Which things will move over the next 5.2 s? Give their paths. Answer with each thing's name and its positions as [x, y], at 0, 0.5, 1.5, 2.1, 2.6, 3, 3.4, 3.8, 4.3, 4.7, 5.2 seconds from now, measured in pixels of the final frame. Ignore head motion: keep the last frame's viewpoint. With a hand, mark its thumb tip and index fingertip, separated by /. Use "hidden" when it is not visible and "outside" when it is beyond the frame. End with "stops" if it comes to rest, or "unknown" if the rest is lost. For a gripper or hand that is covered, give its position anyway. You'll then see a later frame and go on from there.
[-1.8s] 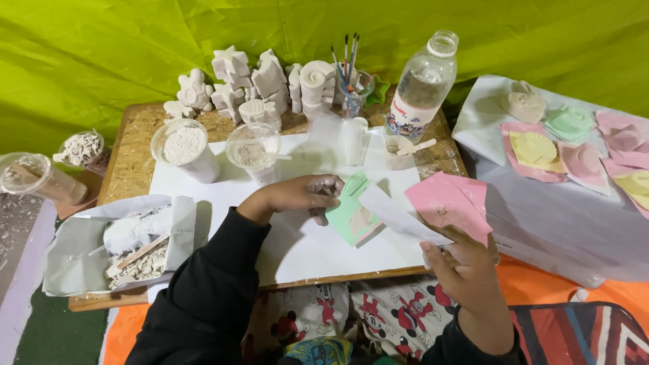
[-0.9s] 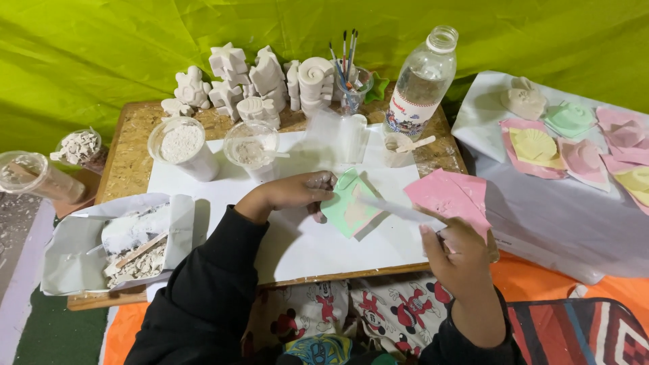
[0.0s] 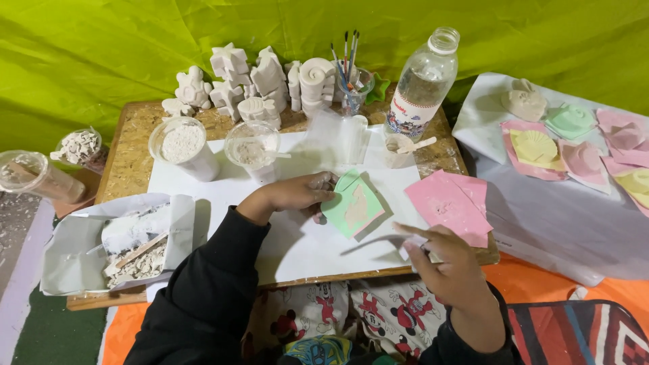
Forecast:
small white paper sheet: [383, 242] [377, 235] [377, 235] [374, 234] [419, 229] [370, 234] [399, 248] [400, 235] [416, 231] [372, 246] [376, 231]
right hand: [406, 249]/[399, 226] [397, 257]/[410, 279] [404, 258]/[434, 277] [401, 259]/[390, 232] [415, 230]/[432, 256] [393, 257]/[380, 244] [400, 252]/[388, 233] [408, 247]/[392, 235] [422, 240]/[441, 266] [402, 258]/[386, 241] [400, 247]/[389, 234]

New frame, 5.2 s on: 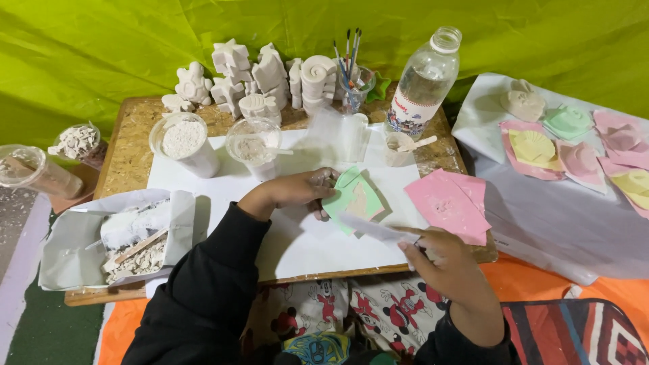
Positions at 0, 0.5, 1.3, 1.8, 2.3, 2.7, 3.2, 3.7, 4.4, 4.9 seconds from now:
green silicone mold with leaf-shaped cavity: [352, 201] [349, 196] [341, 199] [344, 200] [349, 205] [349, 206] [347, 202] [344, 203] [347, 202] [391, 202]
small white paper sheet: [378, 229] [374, 234] [427, 229] [362, 261] [401, 213] [372, 251] [381, 195] [349, 206] [355, 205] hidden
left hand: [337, 193]/[341, 187] [335, 181]/[341, 175] [329, 188]/[338, 185] [335, 189]/[341, 181] [340, 195]/[349, 184] [341, 195]/[349, 185] [333, 187]/[337, 183] [341, 177]/[337, 180] [348, 185]/[345, 178] [354, 177]/[363, 163]
right hand: [402, 245]/[390, 232] [402, 249]/[389, 231] [415, 225]/[437, 254] [395, 261]/[377, 246] [417, 244]/[408, 223] [405, 257]/[389, 238] [400, 210]/[389, 197] [337, 235]/[338, 218] [345, 234]/[341, 195] [377, 209]/[368, 185]

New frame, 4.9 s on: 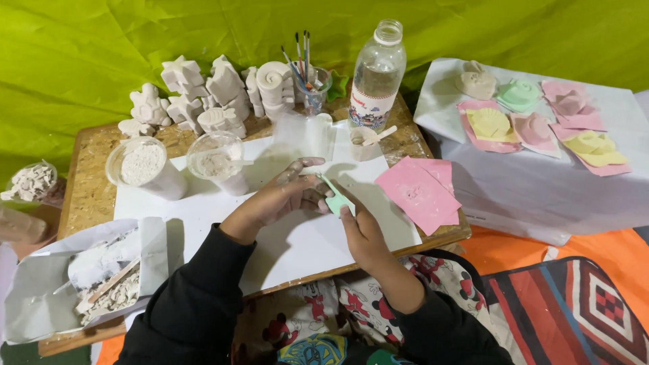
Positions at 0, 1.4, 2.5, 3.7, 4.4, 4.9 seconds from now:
green silicone mold with leaf-shaped cavity: [338, 199] [571, 100] [625, 112] [625, 112] [625, 112] hidden
small white paper sheet: hidden [578, 104] outside outside hidden hidden
yellow shell silicone mold: [492, 125] [492, 125] [492, 125] [508, 114] hidden hidden
pink paper sheet with damp patch: [489, 138] [489, 138] [489, 138] [495, 126] [338, 175] [334, 180]
left hand: [314, 177]/[324, 162] [233, 184]/[242, 180] [305, 161]/[307, 159] [317, 159]/[321, 154] [312, 160]/[329, 154] [319, 166]/[323, 165]
right hand: [341, 205]/[332, 183] [584, 92]/[585, 109] [482, 137]/[480, 113] [502, 141]/[507, 128] [367, 164]/[371, 170] [359, 169]/[349, 156]

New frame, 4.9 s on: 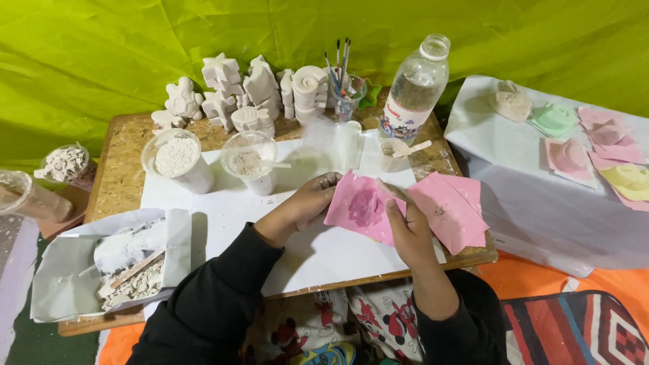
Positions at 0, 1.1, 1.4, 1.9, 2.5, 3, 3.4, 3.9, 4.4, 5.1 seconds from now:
yellow shell silicone mold: hidden [357, 204] [352, 205] [358, 216] [359, 215] [362, 218] [361, 217] [357, 216] [367, 202] [378, 194]
pink paper sheet with damp patch: [365, 207] [461, 174] [445, 214] [444, 219] stops
left hand: [349, 188]/[352, 187] [339, 177]/[338, 178] [335, 180]/[341, 179] [347, 187]/[352, 187] [346, 183]/[351, 185] [349, 186]/[355, 189] [350, 185]/[355, 187] [347, 183]/[354, 186] [334, 172]/[344, 175] [176, 249]/[143, 244]
right hand: [393, 199]/[383, 183] [469, 206]/[467, 191] [412, 251]/[411, 215] [373, 218]/[369, 200] [378, 214]/[382, 195] [387, 205]/[387, 216] [387, 202]/[390, 212] [384, 206]/[386, 213] [394, 195]/[397, 205] [402, 198]/[404, 202]

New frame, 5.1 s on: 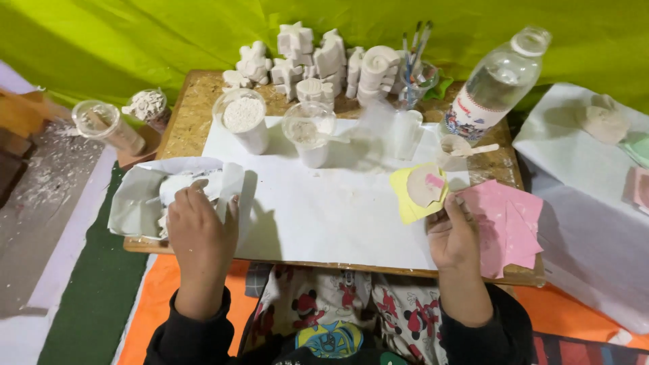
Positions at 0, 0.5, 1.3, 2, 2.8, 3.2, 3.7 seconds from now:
yellow shell silicone mold: [422, 190] [419, 191] [443, 191] [438, 189] [431, 192] stops
paper-lined tray of plaster scraps: [174, 199] [206, 208] [352, 210] stops
left hand: [228, 198]/[202, 186] [253, 209]/[254, 213] [380, 218]/[377, 204] [289, 186]/[293, 183] [297, 177]/[292, 165] [305, 175]/[300, 164] [307, 178]/[303, 166]
right hand: [450, 195]/[452, 200] [449, 194]/[446, 197] [474, 206]/[469, 203] [468, 203]/[466, 209] [462, 203]/[462, 215] [460, 201]/[463, 215] [458, 199]/[460, 213]

